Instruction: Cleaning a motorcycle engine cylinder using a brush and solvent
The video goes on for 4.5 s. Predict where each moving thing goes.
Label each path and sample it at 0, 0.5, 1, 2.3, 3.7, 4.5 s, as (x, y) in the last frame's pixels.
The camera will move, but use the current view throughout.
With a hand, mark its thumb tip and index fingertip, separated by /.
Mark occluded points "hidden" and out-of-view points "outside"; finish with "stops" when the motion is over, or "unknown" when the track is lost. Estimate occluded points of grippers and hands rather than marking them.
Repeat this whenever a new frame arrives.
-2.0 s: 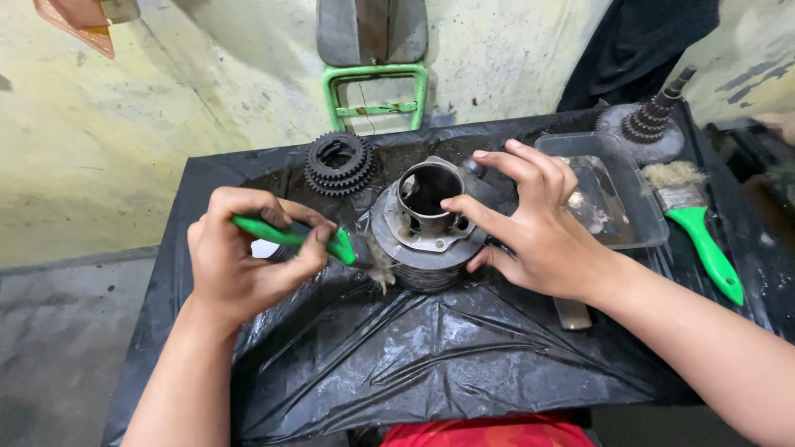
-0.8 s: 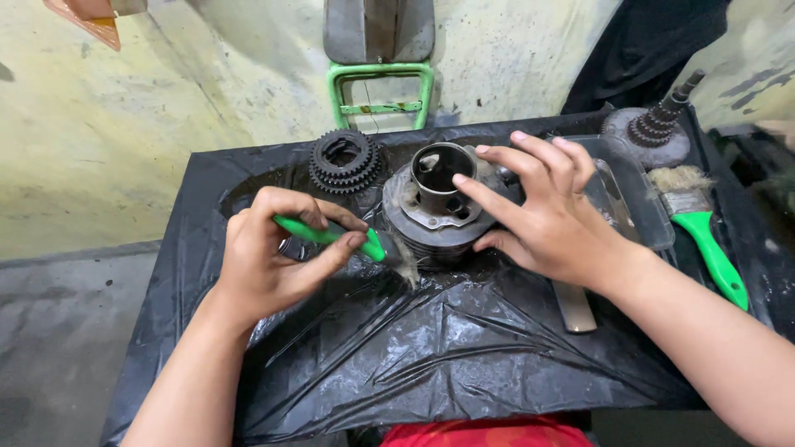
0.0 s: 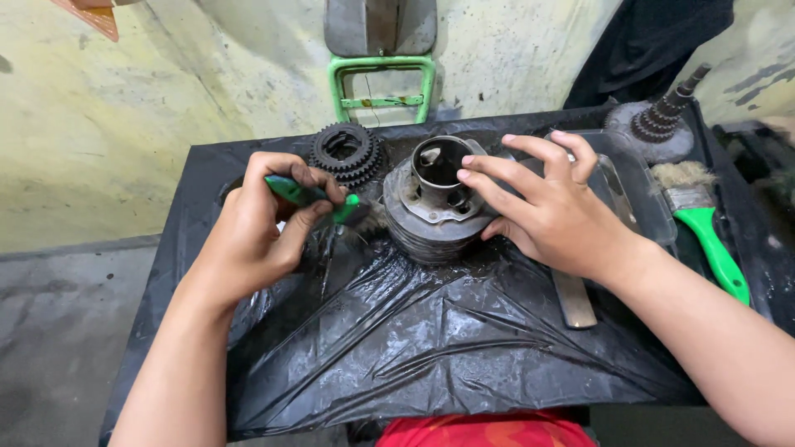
green-handled paintbrush: (327, 204) (369, 251) (371, 247) (332, 209) (331, 218) (390, 262)
left hand: (321, 204)/(304, 181) (380, 263)/(348, 235) (382, 253)/(358, 224) (325, 214)/(303, 175) (343, 213)/(273, 203) (396, 287)/(394, 275)

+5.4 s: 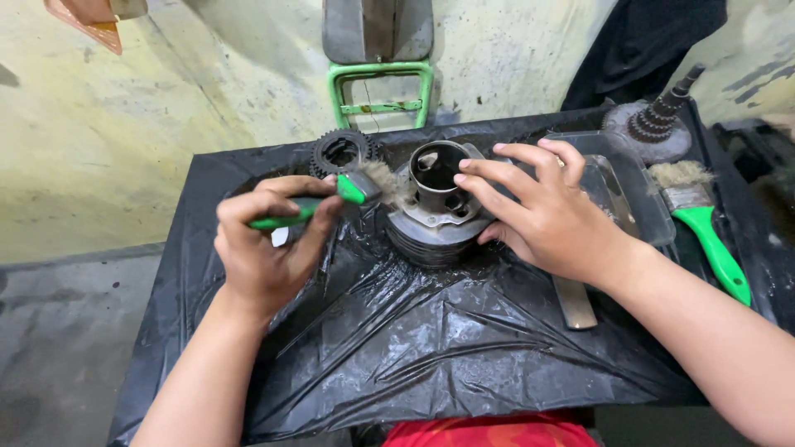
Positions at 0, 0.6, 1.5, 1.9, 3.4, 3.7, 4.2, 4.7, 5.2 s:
green-handled paintbrush: (332, 200) (333, 224) (332, 221) (336, 218) (333, 231) (367, 255) (369, 242) (340, 240) (334, 233)
left hand: (336, 213)/(281, 211) (336, 228)/(278, 226) (340, 227)/(280, 227) (343, 226)/(283, 236) (338, 228)/(274, 228) (362, 252)/(296, 246) (368, 246)/(311, 231) (339, 234)/(280, 224) (328, 224)/(271, 215)
right hand: (476, 229)/(465, 182) (476, 231)/(464, 182) (491, 233)/(495, 156) (475, 255)/(512, 182) (501, 273)/(490, 159) (499, 275)/(479, 154) (479, 285)/(464, 178) stops

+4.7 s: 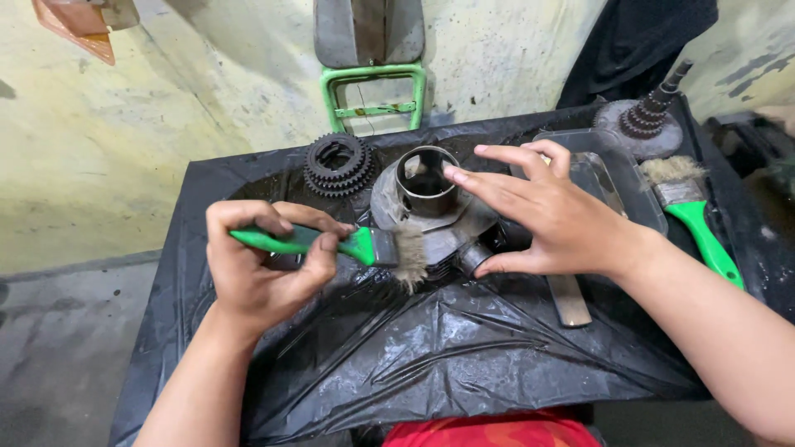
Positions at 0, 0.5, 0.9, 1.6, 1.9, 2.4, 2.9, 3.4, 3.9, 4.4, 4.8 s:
green-handled paintbrush: (332, 245) (326, 237) (308, 224) (338, 254) (353, 262) (335, 239) (310, 218) (318, 229) (331, 241) (310, 213) (312, 211)
left hand: (332, 238)/(271, 230) (320, 229)/(262, 221) (306, 213)/(247, 216) (352, 254)/(293, 268) (363, 272)/(302, 274) (343, 241)/(291, 218) (312, 214)/(254, 211) (327, 224)/(269, 222) (337, 238)/(281, 229) (317, 206)/(257, 203) (317, 210)/(262, 202)

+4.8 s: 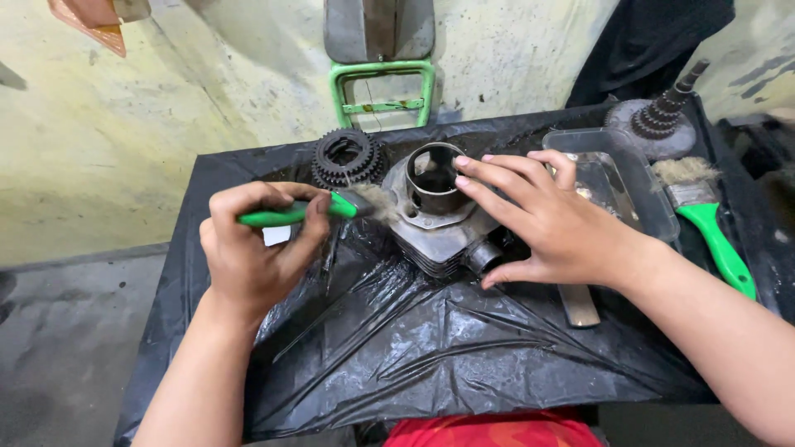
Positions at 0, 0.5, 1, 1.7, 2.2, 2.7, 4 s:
green-handled paintbrush: (322, 209) (348, 245) (353, 240) (352, 240) (335, 218) (359, 250) (385, 268)
left hand: (326, 208)/(272, 199) (356, 246)/(299, 245) (358, 236)/(301, 230) (355, 238)/(299, 231) (335, 213)/(281, 211) (364, 248)/(319, 265) (393, 267)/(342, 285)

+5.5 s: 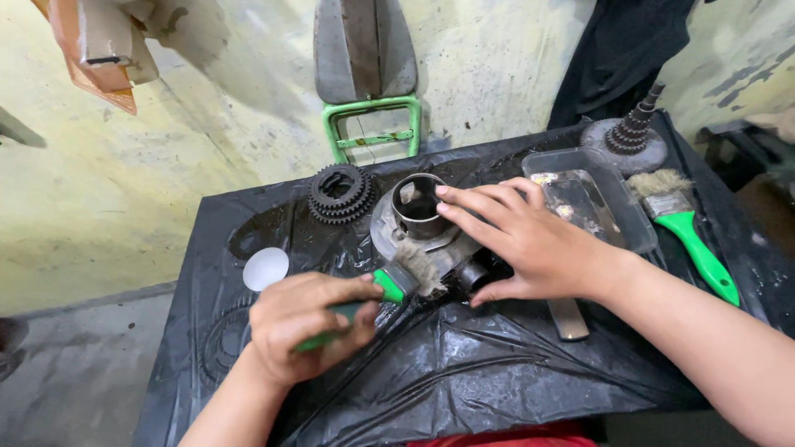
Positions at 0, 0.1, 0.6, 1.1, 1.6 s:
green-handled paintbrush: (370, 298) (341, 275) (346, 275) (374, 277) (382, 279)
left hand: (377, 312)/(336, 329) (344, 274)/(302, 286) (339, 268)/(290, 262) (373, 291)/(329, 275) (376, 294)/(338, 283)

